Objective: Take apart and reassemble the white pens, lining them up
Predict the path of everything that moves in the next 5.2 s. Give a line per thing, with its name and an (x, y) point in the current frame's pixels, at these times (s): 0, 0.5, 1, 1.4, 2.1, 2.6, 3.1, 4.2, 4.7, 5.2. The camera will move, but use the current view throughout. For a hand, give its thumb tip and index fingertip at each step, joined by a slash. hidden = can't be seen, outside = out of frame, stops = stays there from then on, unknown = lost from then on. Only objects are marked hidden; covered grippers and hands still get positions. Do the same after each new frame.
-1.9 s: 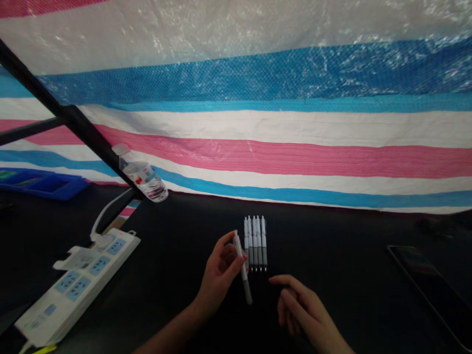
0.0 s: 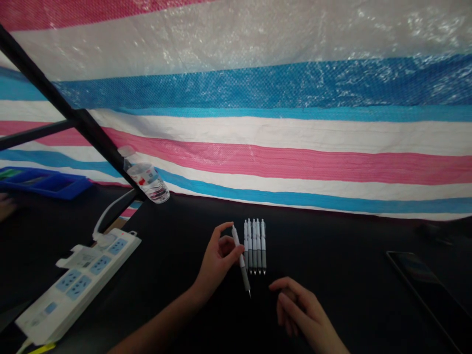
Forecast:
white click pen with grey grip: (241, 260) (242, 247) (256, 243) (272, 240) (278, 237) (278, 237) (275, 238) (268, 255) (265, 256) (265, 251)
left hand: (243, 245)/(234, 225) (242, 261)/(245, 233) (259, 273)/(266, 249) (277, 270)/(285, 249) (282, 265)/(289, 246) (277, 251)/(285, 235) (269, 250)/(282, 247) (273, 245)/(275, 246) (273, 250)/(272, 254) (272, 240)/(271, 244)
right hand: (278, 290)/(268, 293) (283, 283)/(275, 277) (291, 275)/(281, 254) (303, 266)/(292, 246) (316, 266)/(296, 243) (319, 265)/(301, 242) (319, 261)/(305, 247) (272, 274)/(258, 282) (266, 280)/(258, 295) (262, 272)/(262, 287)

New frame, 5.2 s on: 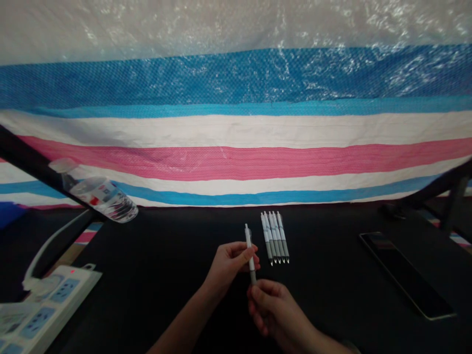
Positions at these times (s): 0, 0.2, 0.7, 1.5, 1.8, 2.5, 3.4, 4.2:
white click pen with grey grip: (251, 259) (253, 259) (250, 262) (252, 266) (252, 265) (242, 265) (252, 267) (248, 259)
left hand: (257, 246)/(256, 249) (258, 251)/(260, 242) (253, 253)/(254, 241) (254, 254)/(255, 242) (254, 255)/(256, 243) (237, 238)/(237, 228) (255, 258)/(255, 247) (251, 253)/(250, 242)
right hand: (249, 285)/(251, 299) (254, 280)/(251, 292) (257, 282)/(247, 294) (258, 284)/(250, 296) (257, 287)/(252, 304) (254, 319)/(257, 315) (259, 284)/(253, 300) (259, 279)/(249, 299)

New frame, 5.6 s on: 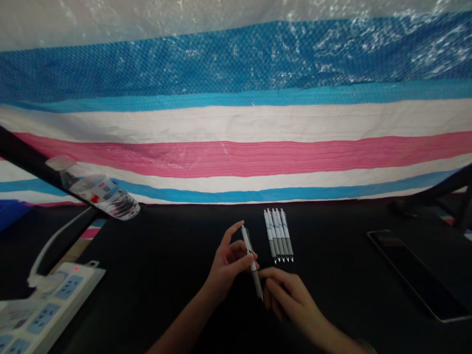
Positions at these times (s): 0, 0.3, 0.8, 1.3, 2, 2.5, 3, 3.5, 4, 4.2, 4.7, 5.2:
white click pen with grey grip: (252, 262) (254, 265) (252, 261) (251, 260) (251, 263) (251, 248) (257, 235) stops
white click pen with grey grip: (270, 236) (270, 236) (270, 236) (270, 236) (270, 236) (270, 236) (270, 236) (270, 237) (284, 253) (274, 257) (255, 262) (257, 263)
left hand: (255, 256)/(241, 222) (257, 257)/(246, 225) (253, 251)/(240, 222) (254, 251)/(242, 223) (256, 253)/(243, 224) (256, 237)/(243, 212) (255, 236)/(256, 214) (256, 257)/(260, 237) (258, 256)/(256, 242) (257, 247)/(258, 244) stops
right hand: (263, 278)/(252, 286) (262, 281)/(253, 291) (261, 281)/(254, 293) (260, 282)/(253, 296) (261, 284)/(254, 299) (266, 281)/(263, 292) (276, 273)/(263, 271) (268, 267)/(263, 264) (293, 266)/(289, 264) (286, 279)/(289, 281) (265, 279)/(246, 295) (262, 281)/(252, 295)

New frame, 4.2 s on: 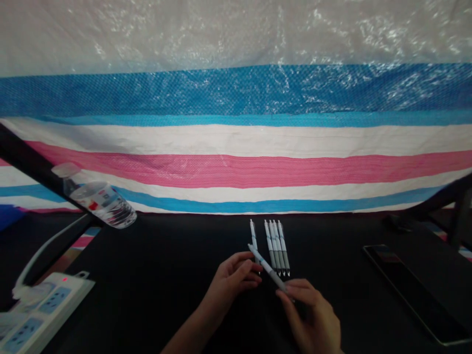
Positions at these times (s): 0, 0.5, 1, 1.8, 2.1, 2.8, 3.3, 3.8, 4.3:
white click pen with grey grip: (269, 269) (250, 276) (252, 277) (250, 275) (250, 276) (248, 276) (248, 282) (238, 279) (241, 279)
left hand: (253, 260)/(254, 257) (250, 263)/(253, 257) (252, 262)/(254, 258) (250, 261)/(253, 253) (250, 260)/(252, 253) (247, 259)/(248, 254) (246, 259)/(246, 256) (228, 245)/(228, 240) (233, 249)/(234, 244)
right hand: (281, 294)/(284, 296) (260, 293)/(241, 312) (257, 296)/(247, 313) (257, 298)/(250, 306) (257, 299)/(249, 308) (257, 305)/(259, 314) (253, 323)/(261, 324) (250, 337)/(262, 328) (250, 335)/(262, 328)

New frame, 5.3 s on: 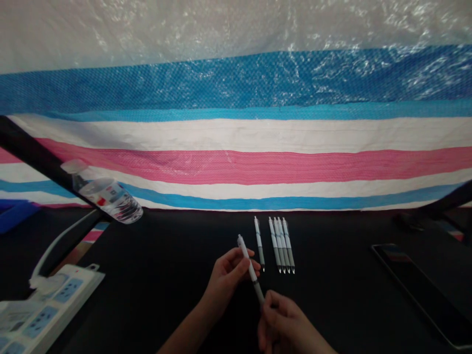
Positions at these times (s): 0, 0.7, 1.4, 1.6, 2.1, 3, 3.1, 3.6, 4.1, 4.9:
white click pen with grey grip: (253, 274) (253, 274) (253, 276) (252, 277) (249, 272) (252, 279) (253, 282) (253, 280) (251, 276) (254, 242)
left hand: (251, 258)/(252, 255) (253, 259)/(253, 254) (252, 260)/(252, 257) (252, 261)/(252, 260) (250, 258)/(246, 236) (254, 264)/(245, 238) (255, 265)/(248, 242) (255, 262)/(245, 238) (250, 251)/(241, 233) (258, 236)/(254, 225)
right hand: (261, 301)/(261, 313) (262, 297)/(259, 312) (263, 296)/(261, 322) (265, 296)/(264, 324) (267, 288)/(251, 293) (266, 286)/(255, 298) (266, 286)/(255, 298) (266, 286)/(255, 299) (266, 286)/(256, 296) (262, 296)/(253, 302)

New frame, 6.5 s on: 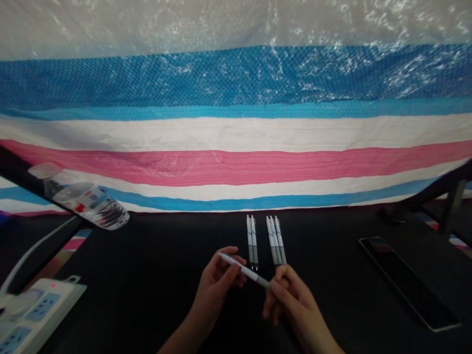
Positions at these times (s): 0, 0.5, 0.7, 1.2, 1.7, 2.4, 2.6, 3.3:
white click pen with grey grip: (249, 273) (249, 283) (251, 281) (253, 281) (247, 280) (247, 280) (247, 279) (239, 280)
left hand: (241, 264)/(238, 251) (248, 271)/(251, 267) (251, 269)/(252, 266) (253, 270)/(253, 266) (247, 263)/(245, 259) (247, 262)/(245, 257) (246, 262)/(244, 258) (232, 252)/(230, 248)
right hand: (272, 278)/(274, 286) (255, 311)/(249, 327) (254, 307)/(250, 324) (255, 307)/(253, 323) (255, 306)/(249, 315) (255, 304)/(247, 314) (254, 303)/(246, 314) (251, 333)/(258, 325)

